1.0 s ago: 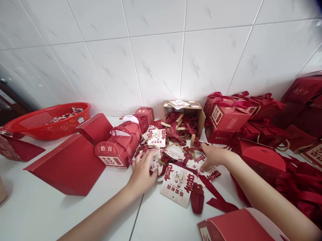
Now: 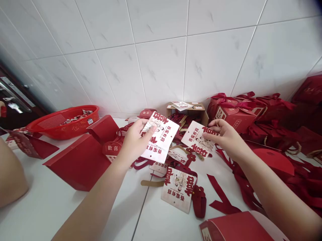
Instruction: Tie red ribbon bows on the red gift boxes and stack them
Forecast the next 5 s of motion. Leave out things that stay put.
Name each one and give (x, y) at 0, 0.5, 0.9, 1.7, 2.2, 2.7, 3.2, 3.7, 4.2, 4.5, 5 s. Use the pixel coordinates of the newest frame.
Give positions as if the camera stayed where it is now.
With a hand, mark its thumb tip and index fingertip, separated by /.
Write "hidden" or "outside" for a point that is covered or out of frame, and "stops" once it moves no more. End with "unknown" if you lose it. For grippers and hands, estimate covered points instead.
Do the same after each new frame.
white tag card with red print: (199, 139) (195, 134) (190, 136) (184, 150) hidden hidden hidden hidden hidden hidden hidden
pair of white tag cards with red print: (159, 136) (163, 146) (175, 159) (167, 146) hidden hidden hidden hidden hidden hidden hidden
white tag card with red print: (178, 189) (178, 189) (178, 189) (178, 189) (183, 187) (177, 175) (163, 122) hidden hidden hidden hidden
white tag card with red print: (161, 138) (161, 138) (161, 138) (161, 138) (161, 138) (161, 138) (161, 138) (162, 137) (162, 139) (157, 129) (179, 142)
stack of white tag cards: hidden hidden hidden hidden (207, 125) (210, 124) (203, 132) (196, 134) (195, 136) (198, 134) (190, 141)
left hand: (157, 126)/(153, 124) (162, 127)/(159, 131) (177, 140)/(169, 142) unknown
right hand: (202, 135)/(209, 127) (196, 135)/(200, 132) (188, 140)/(185, 131) (182, 148)/(178, 138) (204, 128)/(207, 121) (209, 127)/(211, 119) (209, 127)/(205, 125) (195, 135)/(194, 131) (196, 135)/(194, 130) (197, 135)/(198, 129) (186, 142)/(183, 134)

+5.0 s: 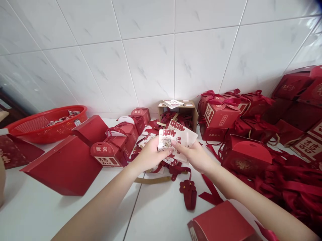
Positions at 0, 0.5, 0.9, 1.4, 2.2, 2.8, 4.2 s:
white tag card with red print: hidden (153, 139) (166, 145) (175, 139) hidden hidden hidden
white tag card with red print: (169, 155) (169, 155) (169, 155) (169, 155) (164, 132) (176, 151) hidden
white tag card with red print: (152, 163) (152, 163) (152, 163) (152, 163) (152, 163) hidden (129, 129)
stack of white tag cards: (179, 139) (188, 131) (173, 147) (181, 135) (200, 124) (180, 150) (188, 134)
left hand: (174, 147)/(172, 141) (151, 143)/(147, 134) (162, 136)/(163, 126) (161, 139)/(161, 130) (151, 131)/(150, 129) (155, 142)/(164, 136) (119, 134)/(111, 140)
right hand: (174, 139)/(172, 132) (186, 132)/(187, 124) (176, 138)/(168, 131) (187, 130)/(184, 125) (203, 120)/(202, 115) (180, 140)/(175, 138) (188, 131)/(187, 122)

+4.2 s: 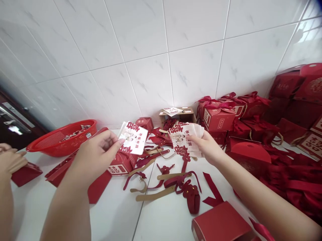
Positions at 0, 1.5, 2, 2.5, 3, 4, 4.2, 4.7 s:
stack of white tag cards: (186, 139) (198, 155) (199, 155) (200, 157) (202, 157) (192, 148) (192, 149) (171, 103)
left hand: (125, 143)/(118, 148) (179, 152)/(184, 141) (194, 159)/(192, 144) (201, 154)/(197, 150) (196, 149)/(201, 151) (194, 149)/(189, 145) (195, 151)/(192, 145) (169, 108)/(170, 108)
right hand: (185, 136)/(185, 128) (200, 159)/(203, 148) (200, 160)/(206, 149) (209, 146)/(207, 146) (206, 149)/(205, 153) (201, 155)/(201, 154) (204, 153)/(202, 154) (206, 149)/(199, 150)

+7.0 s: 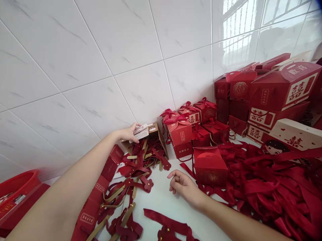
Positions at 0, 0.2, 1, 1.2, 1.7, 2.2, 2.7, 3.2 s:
red strap handle with flower end: (166, 235) (166, 235) (166, 235) (166, 235) (169, 237) (163, 204) (161, 202) (163, 195)
gold strap handle: outside outside outside outside outside (144, 231) (149, 215) (154, 204)
pile of red and gold strap handles: (123, 204) (123, 204) (123, 204) (123, 204) (125, 223) (137, 188) (142, 182) (147, 173)
red satin ribbon: (169, 222) (169, 222) (169, 222) (169, 222) (181, 235) (180, 207) (173, 206) (178, 203)
left hand: (139, 142)/(142, 128) (139, 138)/(141, 125) (141, 133)/(138, 120) (134, 132)/(119, 107) outside (139, 213)/(123, 190) (144, 206)/(123, 180) (152, 190)/(146, 172)
right hand: (171, 185)/(170, 180) (172, 183)/(170, 178) (173, 179)/(171, 176) (171, 179)/(171, 178) (168, 237)/(165, 216) (162, 197)/(159, 196) (157, 193)/(159, 183) (160, 188)/(157, 181)

